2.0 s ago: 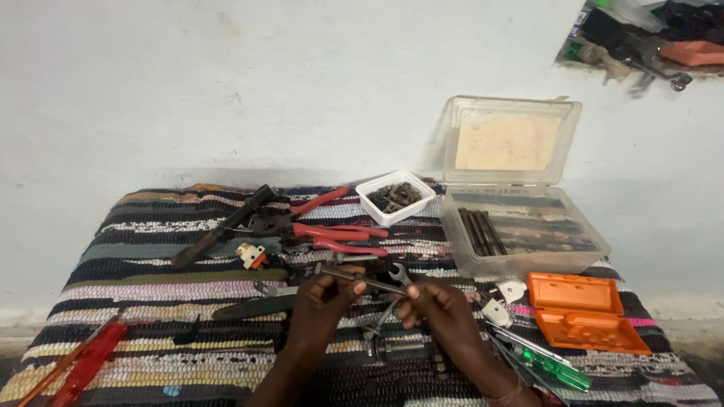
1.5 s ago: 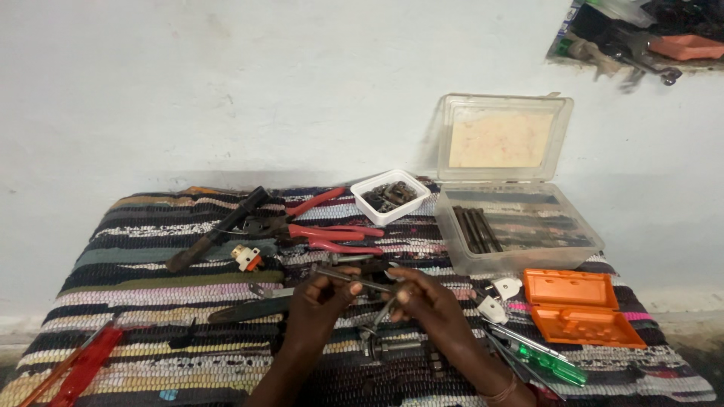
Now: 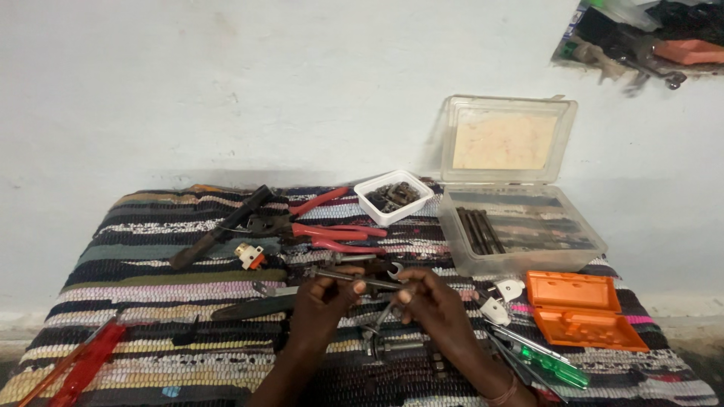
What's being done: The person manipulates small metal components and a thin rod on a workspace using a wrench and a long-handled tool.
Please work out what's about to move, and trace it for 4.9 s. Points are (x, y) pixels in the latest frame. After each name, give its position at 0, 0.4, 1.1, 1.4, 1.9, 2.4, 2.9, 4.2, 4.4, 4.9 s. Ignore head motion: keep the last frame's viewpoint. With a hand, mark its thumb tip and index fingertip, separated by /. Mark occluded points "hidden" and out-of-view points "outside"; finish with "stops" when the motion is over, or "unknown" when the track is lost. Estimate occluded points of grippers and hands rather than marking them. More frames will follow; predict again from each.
left hand: (361, 284)/(363, 277) (358, 283)/(359, 276) (361, 283)/(363, 278) (359, 281)/(362, 278) (359, 280)/(361, 278) (361, 282)/(364, 279) (359, 283)/(362, 279) (373, 289)/(367, 279) (373, 297)/(370, 281) (376, 303)/(374, 283)
right hand: (409, 292)/(400, 286) (404, 295)/(399, 287) (404, 294)/(401, 290) (403, 296)/(401, 297) (403, 298)/(398, 287) (406, 296)/(400, 293) (405, 296)/(399, 295) (411, 286)/(403, 306) stops

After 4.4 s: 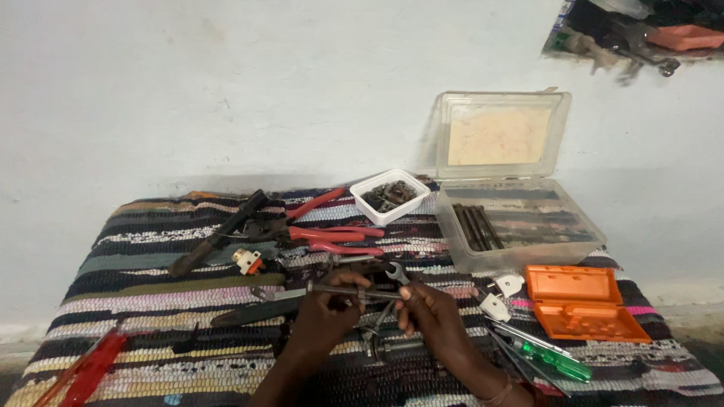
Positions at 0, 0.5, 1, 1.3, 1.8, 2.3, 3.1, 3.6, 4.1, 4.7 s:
left hand: (367, 303)/(364, 286) (370, 309)/(368, 289) (372, 310)/(367, 286) (366, 292)/(360, 293) (370, 296)/(363, 295) (363, 291)/(361, 302) (357, 283)/(366, 298) (362, 283)/(360, 306) (361, 284)/(360, 306) (371, 293)/(368, 300)

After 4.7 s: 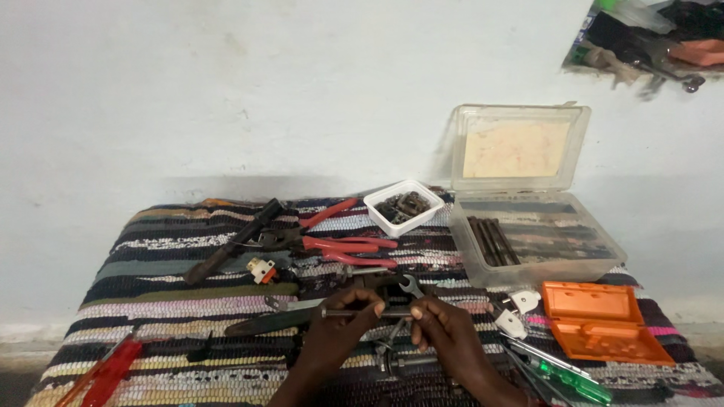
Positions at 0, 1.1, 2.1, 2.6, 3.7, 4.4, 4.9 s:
long metal bolt with nut: (368, 313) (371, 310) (368, 313) (366, 312) (369, 301) stops
left hand: (383, 304)/(381, 311) (389, 312)/(375, 311) (386, 306)/(374, 319) (380, 299)/(375, 315) (383, 304)/(381, 301) (378, 300)/(376, 297) (377, 299)/(375, 298)
right hand: (417, 309)/(409, 322) (421, 305)/(414, 322) (419, 307)/(410, 317) (419, 305)/(412, 321) (424, 299)/(413, 314) (418, 306)/(411, 300) (419, 309)/(412, 306)

